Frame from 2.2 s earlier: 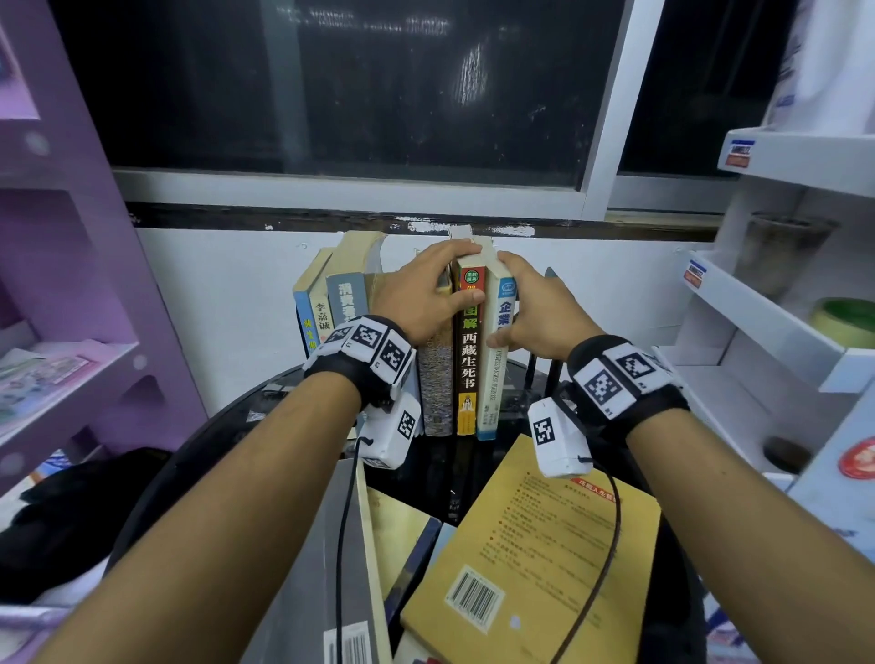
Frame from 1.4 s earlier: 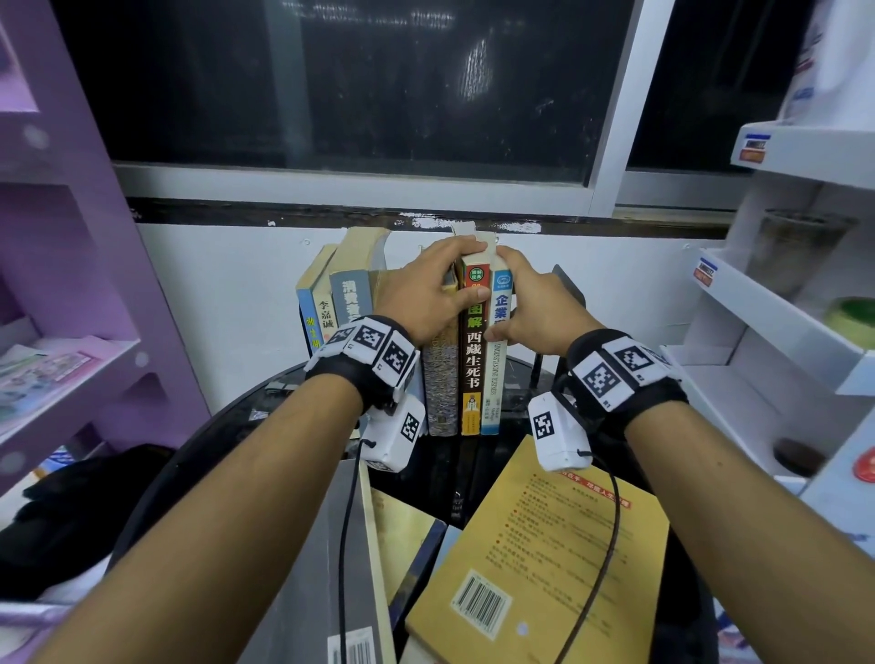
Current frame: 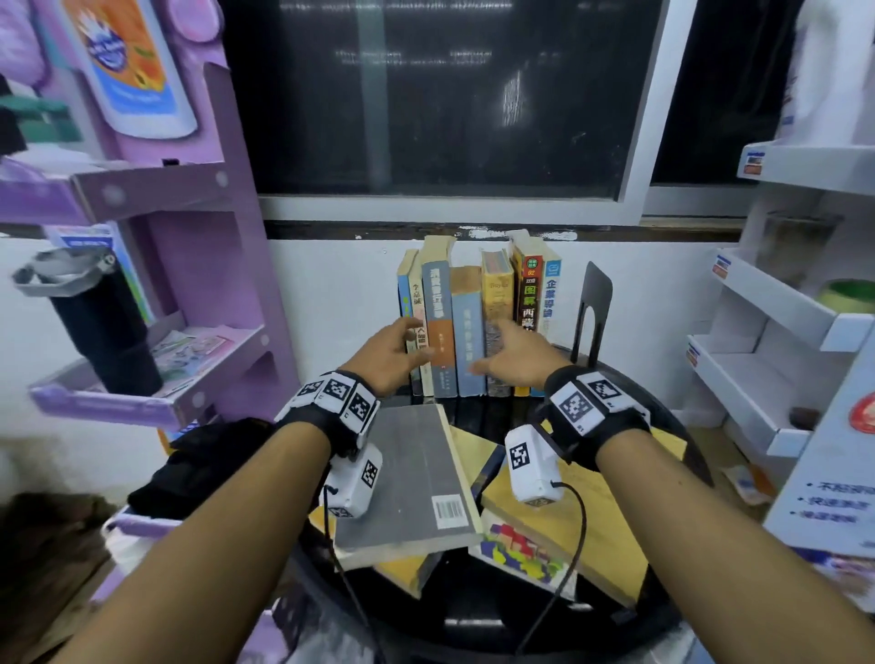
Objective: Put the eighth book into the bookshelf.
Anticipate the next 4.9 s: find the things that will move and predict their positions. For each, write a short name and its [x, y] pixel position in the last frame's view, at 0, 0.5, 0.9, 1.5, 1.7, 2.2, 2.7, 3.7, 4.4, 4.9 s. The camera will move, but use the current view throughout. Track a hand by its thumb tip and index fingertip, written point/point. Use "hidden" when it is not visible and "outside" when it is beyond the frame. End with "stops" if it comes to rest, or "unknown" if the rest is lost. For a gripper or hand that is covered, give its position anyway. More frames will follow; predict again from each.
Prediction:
gray book: [403, 479] [403, 479] [396, 481] [388, 480] [390, 459] [415, 396] [467, 390] [619, 349] [580, 312] [566, 326]
left hand: [433, 350]/[422, 328] [385, 409]/[354, 395] [377, 434]/[351, 407] [363, 431]/[356, 416] [362, 413]/[356, 398] [391, 345]/[381, 319] [451, 331]/[451, 298] [571, 259]/[555, 244] [562, 270]/[554, 249] [557, 267]/[551, 248]
right hand: [466, 366]/[485, 326] [410, 426]/[438, 386] [406, 448]/[431, 419] [397, 445]/[420, 414] [396, 428]/[425, 379] [427, 357]/[452, 311] [495, 348]/[483, 308] [638, 298]/[630, 278] [584, 275]/[585, 253] [560, 290]/[560, 268]

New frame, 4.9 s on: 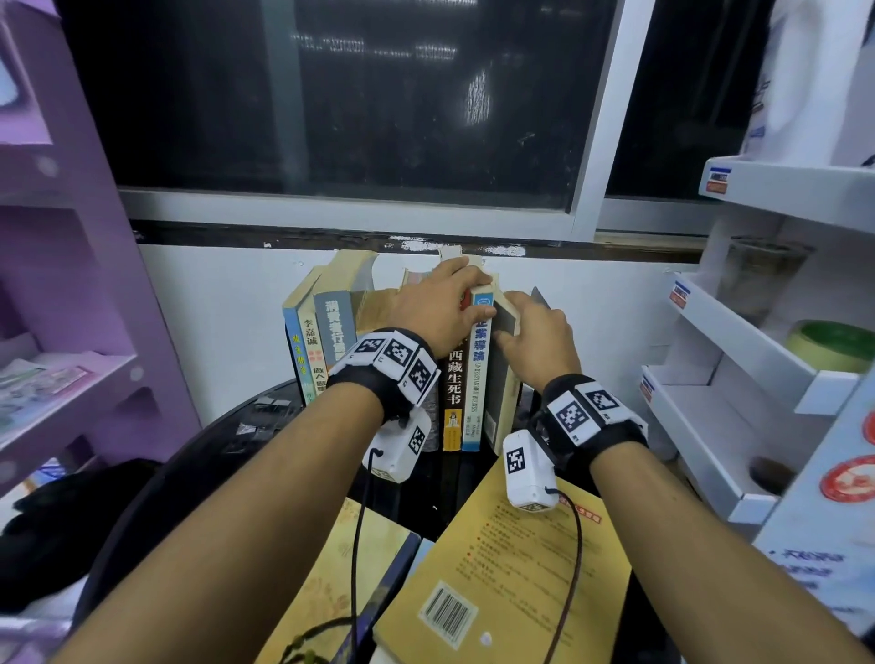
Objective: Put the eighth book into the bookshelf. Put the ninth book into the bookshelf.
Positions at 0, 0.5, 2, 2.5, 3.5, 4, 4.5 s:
gray book: [502, 372] [500, 377] [496, 383] [524, 451] stops
yellow book with barcode: [509, 575] [509, 575] [509, 575] [509, 575] [532, 621] [538, 623] [537, 581]
left hand: [491, 301]/[485, 275] [492, 302]/[486, 276] [489, 310]/[487, 279] [492, 358]/[488, 319] [508, 563]/[480, 507] [509, 560]/[484, 514] [497, 523]/[493, 475]
right hand: [496, 328]/[497, 299] [493, 370]/[497, 290] [495, 374]/[503, 302] [523, 427]/[535, 361] [568, 571]/[594, 510] [572, 560]/[605, 529] [580, 497]/[610, 446]

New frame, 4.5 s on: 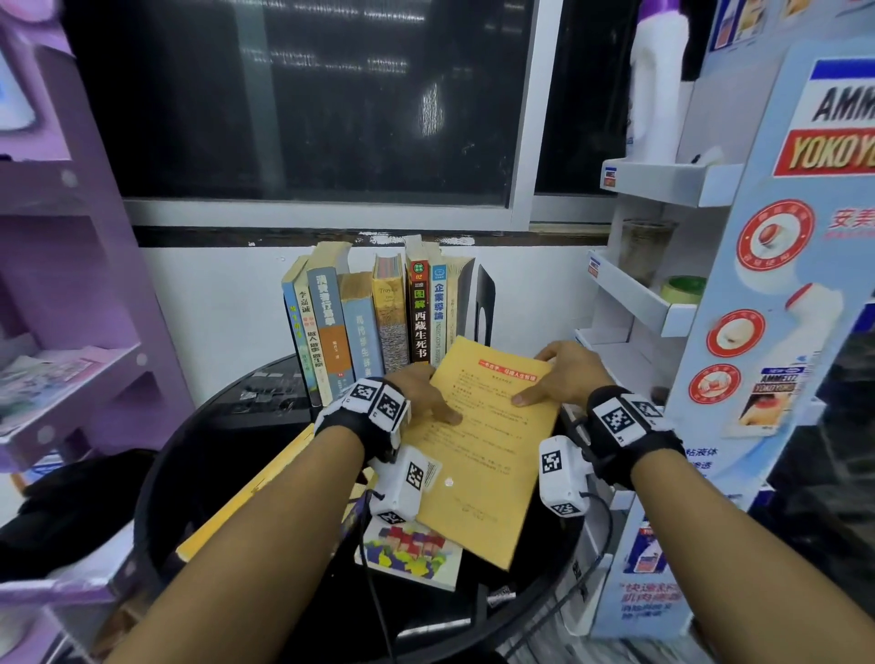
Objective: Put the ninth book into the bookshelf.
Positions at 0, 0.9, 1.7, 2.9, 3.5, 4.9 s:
yellow book with barcode: [481, 445] [490, 388] [523, 342] [469, 309] [461, 314] [455, 315]
left hand: [456, 424]/[453, 399] [462, 368]/[467, 344] [456, 259]/[449, 237] [461, 284]/[450, 270] [456, 291]/[448, 269] [449, 293]/[443, 272]
right hand: [512, 400]/[534, 367] [514, 329]/[502, 291] [532, 274]/[534, 239] [460, 266]/[470, 237] [453, 277]/[456, 243] [449, 322]/[451, 245]

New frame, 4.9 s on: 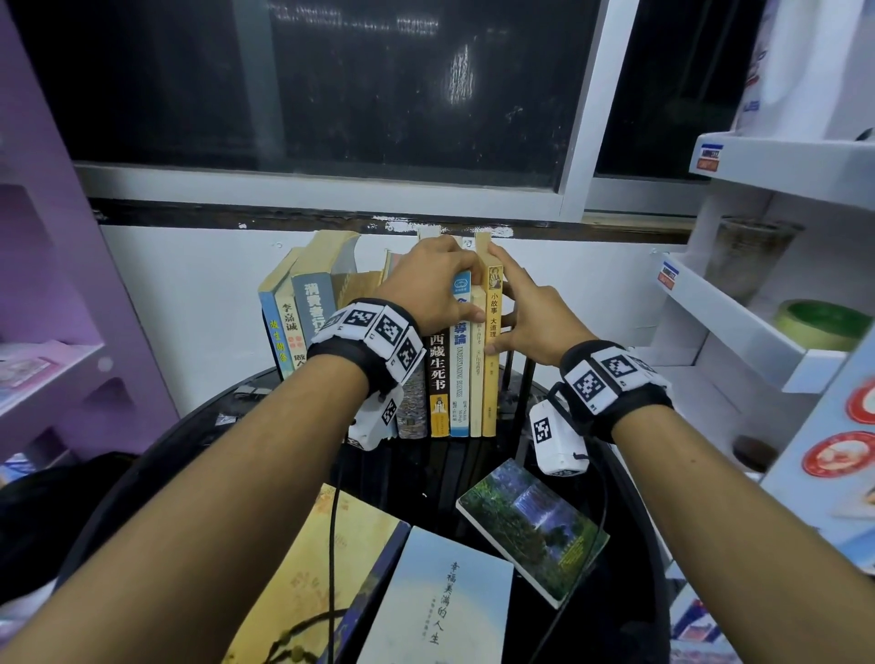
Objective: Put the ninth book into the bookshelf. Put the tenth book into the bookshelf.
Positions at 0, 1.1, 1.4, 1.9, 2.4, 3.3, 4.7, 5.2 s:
light blue book with colorful houses: [443, 605] [443, 605] [443, 605] [443, 605] [436, 612] [452, 517] [529, 397] [514, 386]
left hand: [486, 312]/[479, 282] [484, 374]/[486, 322] [460, 477]/[467, 430] [453, 606]/[453, 529] [440, 641]/[451, 546] [453, 493]/[437, 440] [514, 298]/[507, 251] [510, 292]/[501, 258]
right hand: [482, 349]/[491, 245] [489, 386]/[500, 312] [486, 479]/[488, 421] [476, 593]/[482, 534] [477, 649]/[482, 572] [485, 516]/[483, 486] [544, 377]/[544, 351] [507, 375]/[512, 336]

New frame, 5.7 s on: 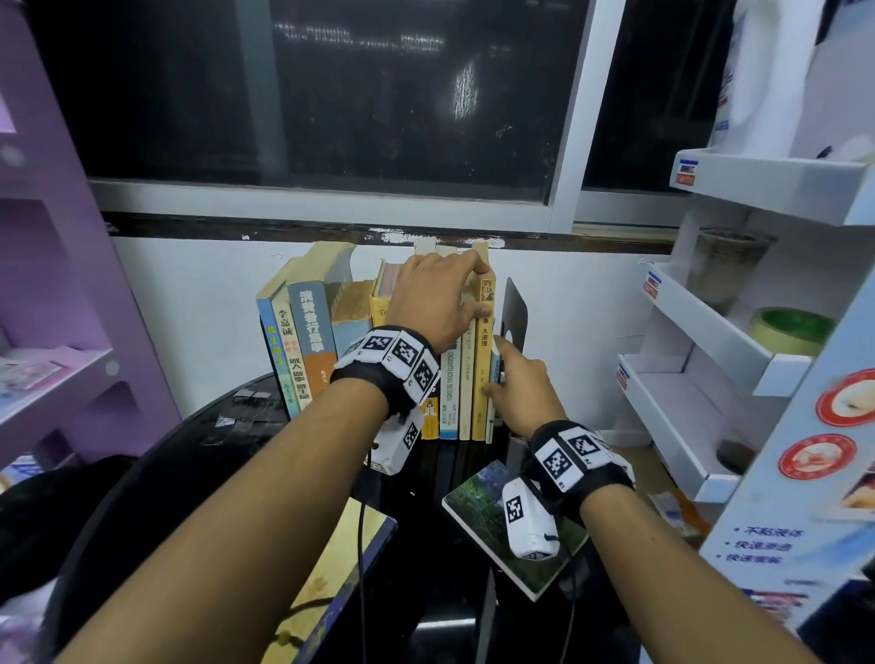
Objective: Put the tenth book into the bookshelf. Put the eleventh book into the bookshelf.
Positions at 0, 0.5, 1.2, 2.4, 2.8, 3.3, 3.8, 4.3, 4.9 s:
small green waterfall book: [503, 526] [503, 526] [503, 526] [526, 535] [526, 539] [526, 511] [511, 485] [524, 471] [543, 423]
left hand: [492, 298]/[485, 266] [492, 298]/[484, 267] [486, 307]/[486, 266] [501, 535]/[484, 472] [504, 545]/[493, 464] [505, 517]/[500, 441] [486, 456]/[511, 407] [505, 420]/[516, 388] [500, 297]/[500, 247]
right hand: [484, 383]/[480, 343] [489, 379]/[477, 337] [497, 393]/[492, 353] [518, 556]/[538, 507] [518, 567]/[537, 500] [519, 539]/[542, 472] [520, 459]/[542, 443] [535, 434]/[530, 415] [555, 393]/[549, 375]

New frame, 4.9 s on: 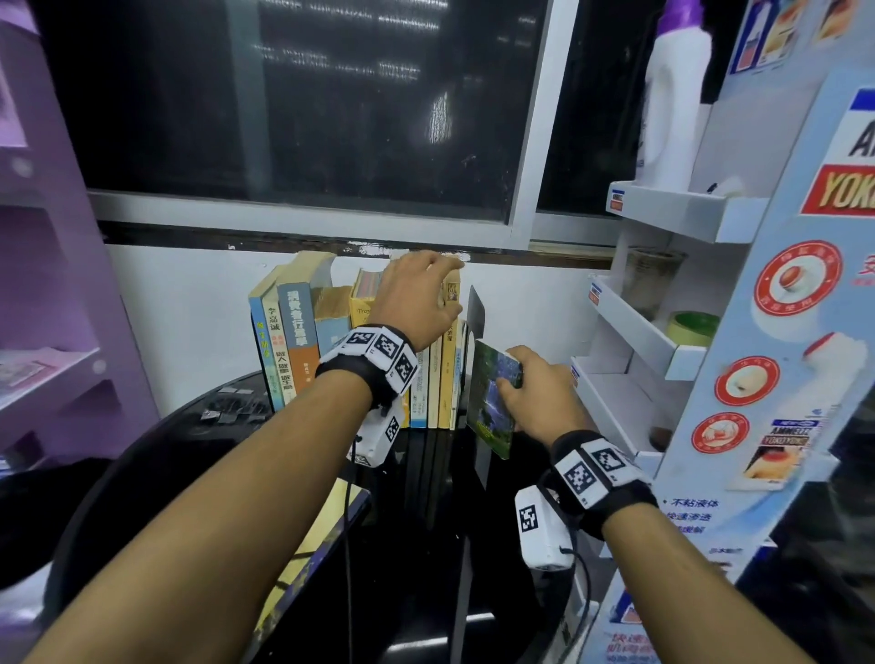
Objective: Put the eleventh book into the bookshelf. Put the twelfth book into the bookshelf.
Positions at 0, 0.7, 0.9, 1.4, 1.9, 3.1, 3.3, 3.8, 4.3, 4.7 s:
small green waterfall book: [492, 398] [475, 389] [476, 389] [483, 400] [470, 385] [458, 387] [458, 387] [458, 386] [460, 380] [463, 381]
left hand: [459, 297]/[459, 256] [453, 310]/[449, 275] [453, 309]/[447, 275] [451, 308]/[445, 274] [450, 307]/[445, 273] [450, 311]/[445, 276] [450, 310]/[445, 275] [451, 309]/[446, 274] [440, 316]/[445, 276] [408, 341]/[415, 313]
right hand: [505, 377]/[501, 363] [478, 370]/[480, 355] [481, 373]/[483, 356] [488, 384]/[490, 367] [471, 368]/[475, 353] [455, 378]/[452, 336] [454, 378]/[452, 337] [453, 382]/[454, 337] [446, 390]/[456, 341] [446, 398]/[456, 359]

